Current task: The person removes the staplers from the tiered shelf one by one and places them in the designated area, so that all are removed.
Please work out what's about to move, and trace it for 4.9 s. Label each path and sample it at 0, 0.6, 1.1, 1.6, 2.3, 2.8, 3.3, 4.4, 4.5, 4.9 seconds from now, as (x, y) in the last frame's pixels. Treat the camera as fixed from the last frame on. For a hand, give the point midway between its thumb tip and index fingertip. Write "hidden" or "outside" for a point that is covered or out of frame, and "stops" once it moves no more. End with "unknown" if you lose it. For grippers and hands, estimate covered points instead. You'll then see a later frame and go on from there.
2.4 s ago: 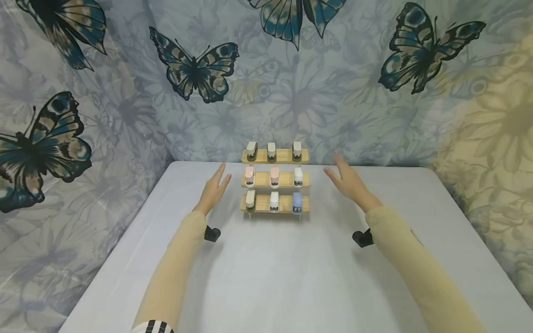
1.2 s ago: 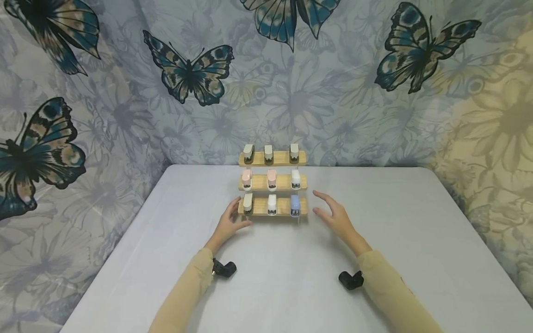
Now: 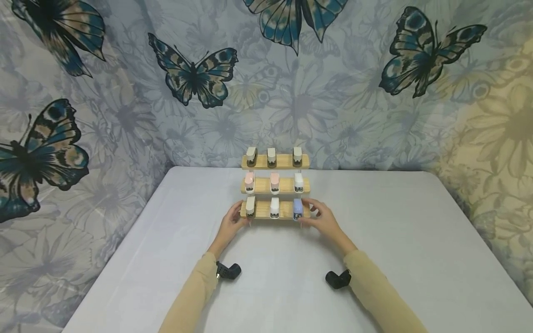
blue mini stapler: (298, 209) (298, 207) (297, 207) (298, 208) (306, 208) (314, 211) (321, 214) (327, 227) stops
right hand: (308, 209) (307, 208) (305, 208) (306, 209) (313, 209) (321, 211) (329, 214) (336, 227) stops

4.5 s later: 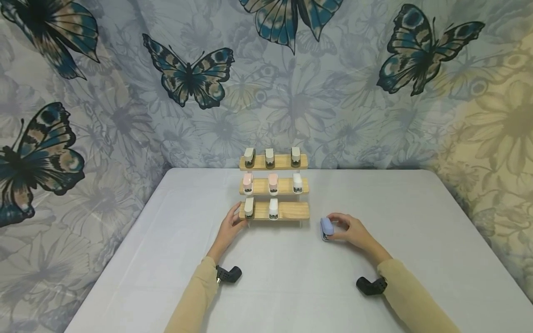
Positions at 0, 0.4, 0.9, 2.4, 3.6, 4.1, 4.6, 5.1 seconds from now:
right hand: (335, 227) (334, 229) (334, 230) (310, 206) (290, 210) (287, 210) (283, 210) (282, 210)

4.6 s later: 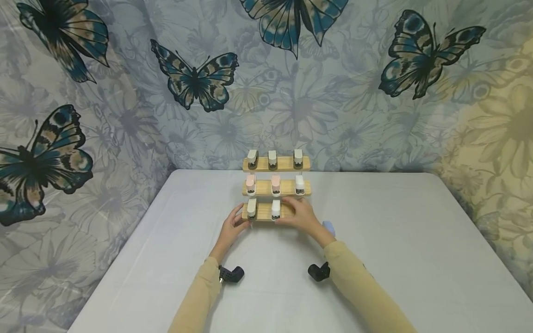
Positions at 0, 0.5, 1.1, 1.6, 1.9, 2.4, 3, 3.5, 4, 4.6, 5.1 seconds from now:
white mini stapler: (276, 209) (276, 209) (277, 211) (278, 210) (280, 211) (283, 213) (289, 213) (290, 214) (293, 214) (298, 215) (302, 214)
right hand: (285, 211) (284, 211) (285, 211) (286, 211) (287, 210) (290, 213) (296, 213) (297, 213) (300, 213) (306, 214) (308, 214)

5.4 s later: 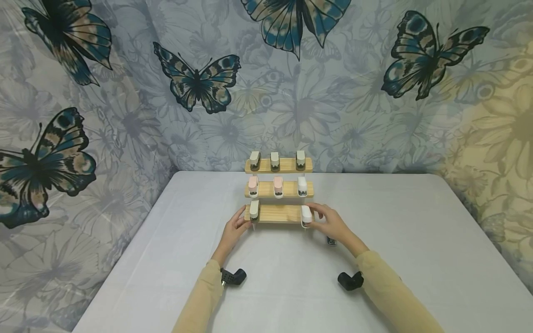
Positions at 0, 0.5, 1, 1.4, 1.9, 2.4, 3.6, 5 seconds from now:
white mini stapler: (306, 216) (311, 217) (317, 218) (319, 217) (329, 217) (341, 219) (356, 232) (357, 234)
right hand: (313, 215) (318, 216) (323, 216) (326, 216) (336, 216) (350, 218) (365, 233) (365, 236)

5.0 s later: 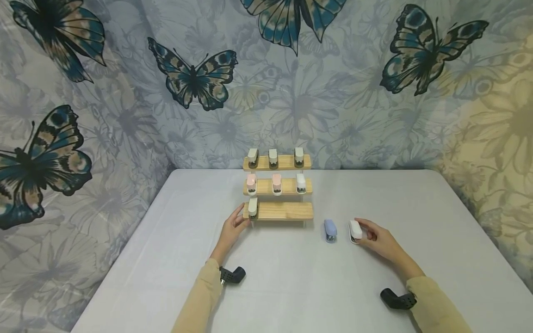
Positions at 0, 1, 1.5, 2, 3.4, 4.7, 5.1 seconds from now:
right hand: (364, 232) (363, 232) (364, 226) (362, 210) (325, 193) (288, 212) (285, 214)

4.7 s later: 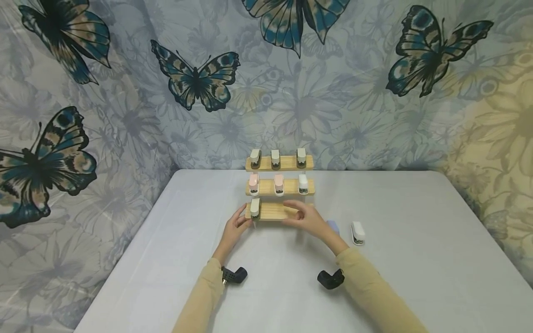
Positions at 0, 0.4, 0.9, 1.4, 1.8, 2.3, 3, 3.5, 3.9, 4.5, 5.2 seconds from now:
right hand: (290, 212) (287, 215) (283, 214) (275, 213) (270, 211) (267, 210) (263, 210) (264, 207) (263, 208) (263, 209) (268, 211)

